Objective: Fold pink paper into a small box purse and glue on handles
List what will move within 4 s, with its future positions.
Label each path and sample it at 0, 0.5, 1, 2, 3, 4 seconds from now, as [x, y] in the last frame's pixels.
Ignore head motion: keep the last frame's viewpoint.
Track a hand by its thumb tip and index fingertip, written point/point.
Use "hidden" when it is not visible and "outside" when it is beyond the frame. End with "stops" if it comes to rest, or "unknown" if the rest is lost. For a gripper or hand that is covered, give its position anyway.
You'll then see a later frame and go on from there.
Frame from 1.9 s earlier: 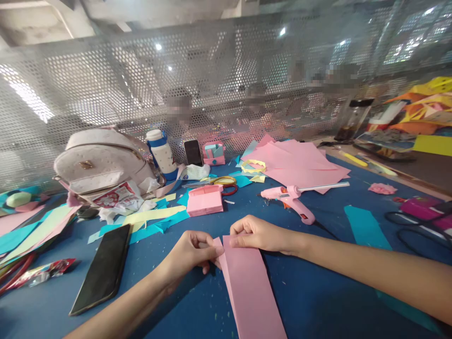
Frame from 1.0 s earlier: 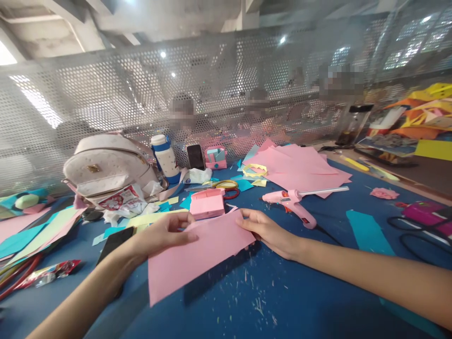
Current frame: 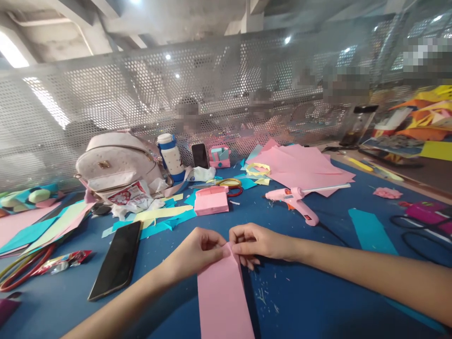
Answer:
pink paper sheet: [222, 296] [224, 298] [225, 296] [235, 290] [229, 270] [229, 268]
left hand: [235, 251]/[228, 260] [232, 248]/[222, 261] [231, 246]/[225, 261] [233, 244]/[224, 253] [231, 242]/[219, 249] [229, 240]/[216, 250]
right hand: [230, 249]/[237, 254] [231, 250]/[239, 258] [231, 249]/[238, 258] [229, 241]/[240, 251] [230, 237]/[236, 244] [232, 235]/[236, 243]

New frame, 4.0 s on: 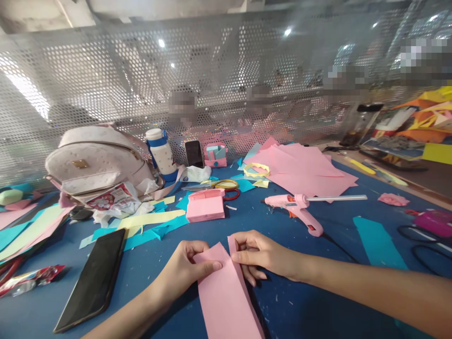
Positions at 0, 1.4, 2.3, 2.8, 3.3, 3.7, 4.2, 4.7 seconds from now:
pink paper sheet: [225, 297] [226, 292] [221, 279] [221, 282] [220, 278] [218, 274] [216, 275] [217, 282]
narrow pink paper strip: [237, 266] [237, 261] [235, 253] [237, 258] [236, 258] [235, 259] [234, 259] [233, 263]
left hand: [224, 261]/[209, 270] [220, 259]/[215, 267] [218, 251]/[216, 265] [221, 258]/[219, 255] [223, 261]/[220, 252] [221, 257]/[218, 255] [219, 254]/[216, 251] [226, 260]/[218, 245]
right hand: [229, 256]/[233, 263] [230, 258]/[231, 263] [231, 250]/[238, 255] [233, 255]/[236, 257] [231, 254]/[239, 257] [230, 255]/[238, 256] [229, 257]/[238, 257] [228, 262]/[229, 263]

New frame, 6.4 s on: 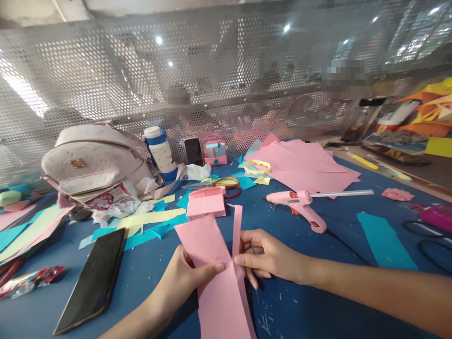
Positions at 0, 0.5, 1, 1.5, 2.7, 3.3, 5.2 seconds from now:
pink paper sheet: [217, 279] [216, 277] [218, 280] [218, 281] [216, 277] [215, 272] [222, 299]
narrow pink paper strip: [237, 264] [237, 264] [238, 264] [238, 265] [237, 263] [238, 262] [200, 281]
left hand: [227, 261]/[224, 258] [229, 267]/[225, 256] [232, 270]/[227, 256] [232, 267]/[229, 258] [225, 256]/[223, 254] [227, 262]/[222, 251] unknown
right hand: [232, 261]/[235, 260] [231, 265]/[231, 265] [232, 267]/[233, 261] [232, 267]/[232, 260] [232, 263]/[237, 260] [231, 256]/[236, 257] [246, 235]/[239, 233]

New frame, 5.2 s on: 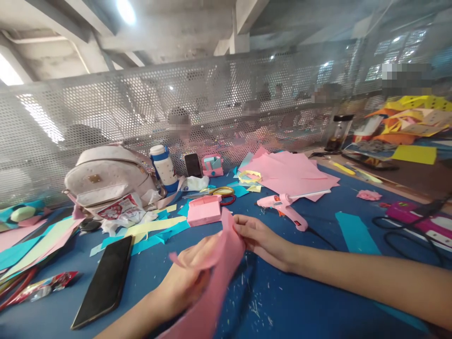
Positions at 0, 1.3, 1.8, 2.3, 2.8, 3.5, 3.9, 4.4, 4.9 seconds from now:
pink paper sheet: [215, 278] [245, 287] [244, 285] [243, 284] [243, 284] [241, 282] [243, 282] [241, 280] [240, 275]
narrow pink paper strip: [198, 265] [222, 286] [221, 284] [221, 282] [221, 283] [218, 283] [219, 282] [217, 279] [216, 276]
right hand: [233, 226]/[229, 228] [226, 251]/[233, 254] [226, 247]/[235, 252] [226, 244]/[236, 249] [227, 243]/[236, 248] [227, 249]/[238, 247] [226, 248]/[238, 246] [227, 244]/[237, 244] [228, 242]/[238, 241]

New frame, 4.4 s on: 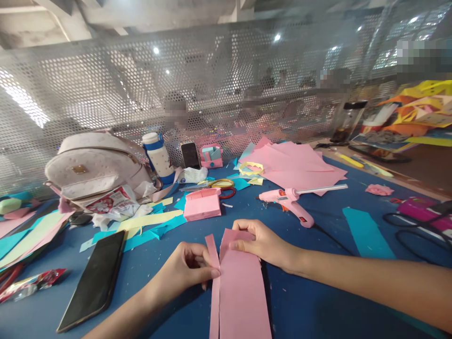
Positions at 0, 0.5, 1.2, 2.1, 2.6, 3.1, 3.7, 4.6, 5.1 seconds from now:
pink paper sheet: [242, 284] [242, 282] [243, 281] [245, 280] [244, 284] [230, 160] [271, 156] [267, 159] [267, 159]
narrow pink paper strip: [215, 283] [214, 280] [214, 273] [210, 277] [199, 276] [178, 270] [197, 268] [219, 235] [217, 213]
left hand: [224, 273]/[216, 276] [222, 270]/[218, 276] [222, 279]/[215, 281] [217, 288]/[215, 288] [206, 266]/[210, 266] [202, 247]/[206, 258] [210, 264]/[215, 247] [192, 228]/[192, 230] [197, 206]/[199, 208]
right hand: [227, 245]/[239, 243] [228, 242]/[239, 240] [228, 241]/[239, 239] [227, 241]/[239, 239] [225, 246]/[235, 245] [263, 148]/[251, 139] [264, 153]/[247, 144] [240, 233]/[238, 236] [226, 215]/[229, 220]

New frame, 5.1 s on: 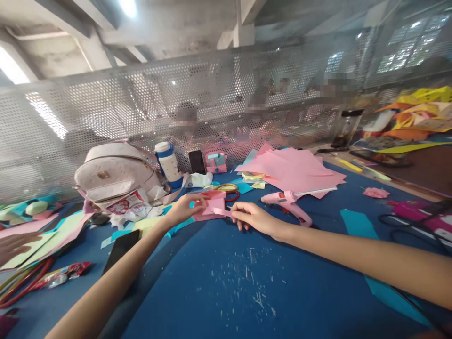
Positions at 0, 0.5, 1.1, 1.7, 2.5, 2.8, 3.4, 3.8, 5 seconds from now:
narrow pink paper strip: [223, 213] [225, 233] [223, 250] [212, 257] [203, 245] [204, 248] [229, 274] [244, 265] [223, 225]
pink paper box purse: [211, 204] [210, 216] [206, 221] [206, 219] [206, 207] [206, 205] [206, 205] [209, 205] [203, 214]
left hand: [205, 207]/[206, 209] [202, 224]/[205, 228] [198, 236]/[201, 239] [194, 241]/[194, 244] [192, 226]/[190, 221] [193, 221]/[190, 212] [211, 222]/[208, 221] [200, 206]/[202, 202] [202, 224]/[199, 226]
right hand: [231, 214]/[234, 219] [241, 221]/[240, 224] [235, 236]/[232, 245] [223, 239]/[216, 239] [216, 222]/[212, 225] [214, 223]/[213, 225] [210, 233]/[209, 236] [226, 229]/[224, 233] [212, 222]/[202, 225]

